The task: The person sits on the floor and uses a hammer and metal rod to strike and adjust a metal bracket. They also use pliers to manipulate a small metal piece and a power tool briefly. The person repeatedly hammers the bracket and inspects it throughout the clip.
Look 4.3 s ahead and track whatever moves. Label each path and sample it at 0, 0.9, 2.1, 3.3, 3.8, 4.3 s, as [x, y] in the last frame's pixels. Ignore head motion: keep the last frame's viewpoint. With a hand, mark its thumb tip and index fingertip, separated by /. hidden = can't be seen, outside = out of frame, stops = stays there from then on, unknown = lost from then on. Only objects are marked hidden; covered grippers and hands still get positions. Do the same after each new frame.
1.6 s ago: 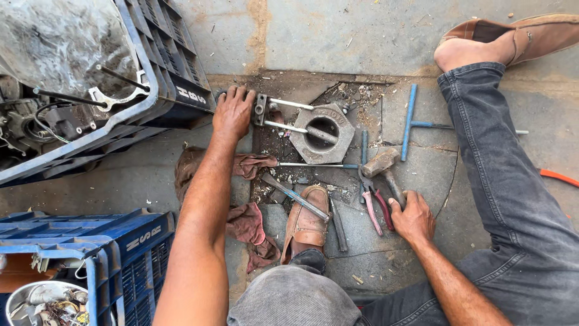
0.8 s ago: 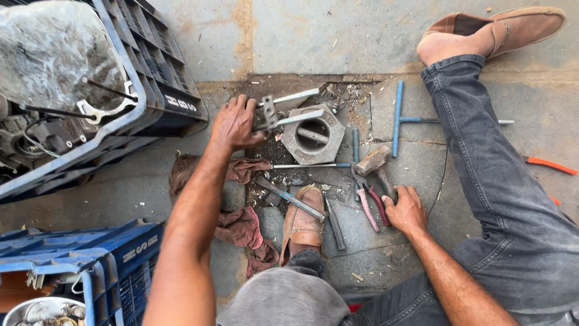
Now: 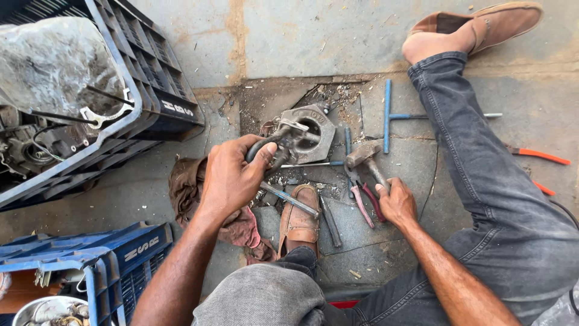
metal bracket with U-shaped rod: [288, 132] [306, 121] [323, 143] [319, 139] [321, 140] [315, 148]
wooden-handled hammer: [366, 158] [337, 142] [376, 156] [357, 172] [360, 176] [331, 188]
left hand: [271, 147]/[266, 147] [304, 118]/[297, 113] [327, 138]/[320, 125] [317, 130]/[308, 128] [319, 135]/[308, 136] [315, 138]/[321, 137]
right hand: [379, 186]/[389, 183] [356, 174]/[358, 183] [390, 194]/[381, 205] [375, 207]/[375, 206] [377, 214]/[376, 210] [350, 214]/[357, 213]

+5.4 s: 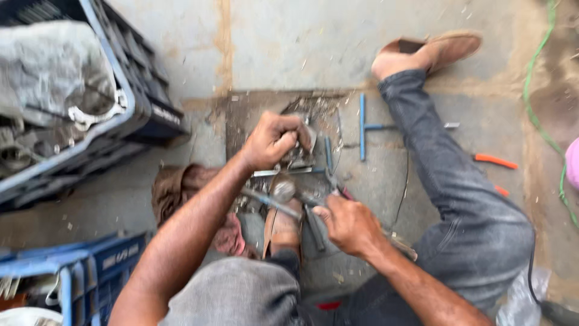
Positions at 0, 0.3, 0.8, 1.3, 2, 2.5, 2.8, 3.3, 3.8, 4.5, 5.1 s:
metal bracket with U-shaped rod: [299, 145] [297, 143] [297, 143] [294, 148] [292, 148] [280, 137] [261, 141] [266, 162] [277, 173] [320, 194] [323, 193]
wooden-handled hammer: [293, 194] [350, 188] [349, 204] [338, 205] [326, 184] [304, 198] [322, 175] [328, 165] stops
left hand: [289, 134]/[300, 139] [288, 134]/[296, 136] [286, 137]/[296, 138] [286, 134]/[296, 135] [284, 140]/[295, 138] [263, 125]/[275, 123] [197, 136]/[207, 131] [172, 166]/[182, 160] [181, 175]/[191, 170] [259, 168]/[268, 163] [286, 173]/[280, 170]
right hand: [318, 202]/[331, 205] [365, 212]/[361, 210] [362, 215]/[359, 210] [351, 209]/[354, 201] [343, 195]/[356, 201] [332, 210]/[346, 211] [342, 189]/[355, 193] [346, 184]/[356, 179] [353, 178]/[362, 169] [353, 187]/[355, 177] [359, 181]/[353, 176]

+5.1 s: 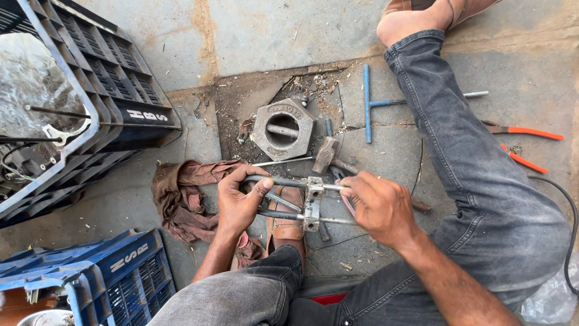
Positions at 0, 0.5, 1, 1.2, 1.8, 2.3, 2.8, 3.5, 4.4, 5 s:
metal bracket with U-shaped rod: [313, 203] [315, 199] [314, 200] [316, 196] [312, 190] [328, 178] [328, 181] [328, 182] [328, 181] [321, 183]
left hand: [272, 181]/[268, 177] [273, 180]/[267, 178] [273, 181]/[268, 179] [281, 189]/[272, 185] [295, 224]/[283, 209] [301, 214]/[282, 166] [296, 215]/[280, 170] [296, 216]/[280, 171] [297, 213]/[280, 172] [304, 211]/[280, 171]
right hand: [352, 190]/[345, 184] [345, 182]/[342, 181] [342, 184]/[342, 181] [343, 183]/[340, 181] [325, 225]/[325, 186] [327, 206]/[340, 194] [328, 199]/[349, 187] [327, 201]/[349, 188] [332, 192]/[349, 187] [342, 188]/[344, 189]

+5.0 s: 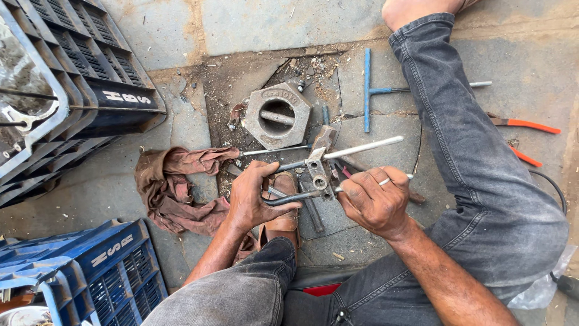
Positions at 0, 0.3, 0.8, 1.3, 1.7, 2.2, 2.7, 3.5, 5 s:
metal bracket with U-shaped rod: [319, 177] [322, 175] [328, 171] [319, 185] [317, 188] [317, 190] [315, 189] [274, 188] [272, 225]
left hand: [300, 206]/[276, 163] [300, 204]/[275, 162] [254, 182]/[267, 150] [309, 216]/[307, 174] [308, 218]/[303, 177] [304, 216]/[300, 179] [300, 213]/[299, 176] [258, 211]/[279, 162] [254, 213]/[295, 206]
right hand: [342, 182]/[345, 186] [341, 180]/[346, 183] [331, 212]/[345, 162] [350, 202]/[326, 172] [348, 199]/[324, 173] [344, 201]/[321, 171] [341, 200]/[320, 172] [295, 248]/[282, 209] [296, 275]/[276, 253]

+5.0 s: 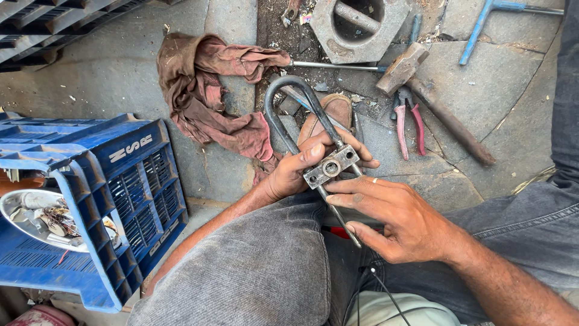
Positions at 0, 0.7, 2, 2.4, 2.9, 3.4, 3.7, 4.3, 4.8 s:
metal bracket with U-shaped rod: [331, 167] [334, 155] [369, 146] [359, 153] [360, 154] [357, 150] [355, 150] [356, 146] [356, 145]
left hand: [316, 147]/[359, 148] [330, 139]/[337, 128] [353, 186]/[353, 115] [354, 196]/[362, 117] [339, 161]/[360, 117] [343, 169]/[358, 115] [349, 170]/[358, 115] [352, 178]/[358, 120] [351, 180]/[355, 118]
right hand: [350, 229]/[330, 200] [344, 191]/[351, 141] [371, 166]/[391, 130] [363, 176]/[387, 151] [366, 173]/[379, 163] [364, 169]/[380, 164] [361, 170]/[379, 164] [361, 170]/[381, 164] [361, 168]/[384, 161]

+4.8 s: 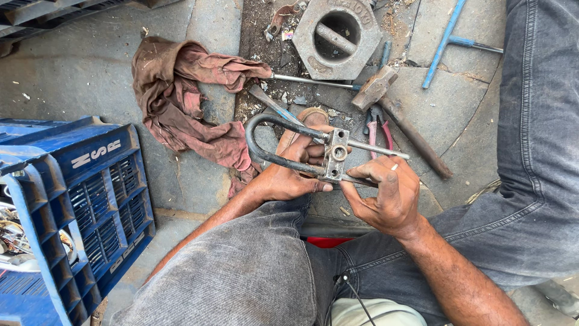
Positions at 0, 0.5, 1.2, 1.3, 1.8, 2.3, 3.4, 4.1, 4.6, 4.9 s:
metal bracket with U-shaped rod: [336, 156] [343, 146] [343, 140] [343, 140] [338, 139] [338, 136] [336, 139] [341, 136] stops
small rusty curved clamp piece: [281, 18] [281, 18] [281, 18] [281, 18] [281, 18] [281, 18] [281, 18] [281, 18] [287, 4] [276, 5]
left hand: [330, 190]/[333, 131] [329, 191]/[322, 123] [332, 178]/[323, 116] [330, 177]/[320, 115] [328, 174]/[315, 116] [327, 170]/[324, 135] [326, 170]/[317, 145] [304, 157]/[298, 143] [273, 29]/[283, 15] [267, 23]/[276, 9]
right hand: [341, 178]/[363, 171] [359, 156]/[369, 127] [357, 145]/[359, 121] [356, 146]/[358, 121] [355, 149]/[357, 127] [361, 149]/[356, 132] [354, 157]/[351, 145] [362, 146]/[360, 129] [363, 154]/[362, 138] [361, 159]/[360, 139]

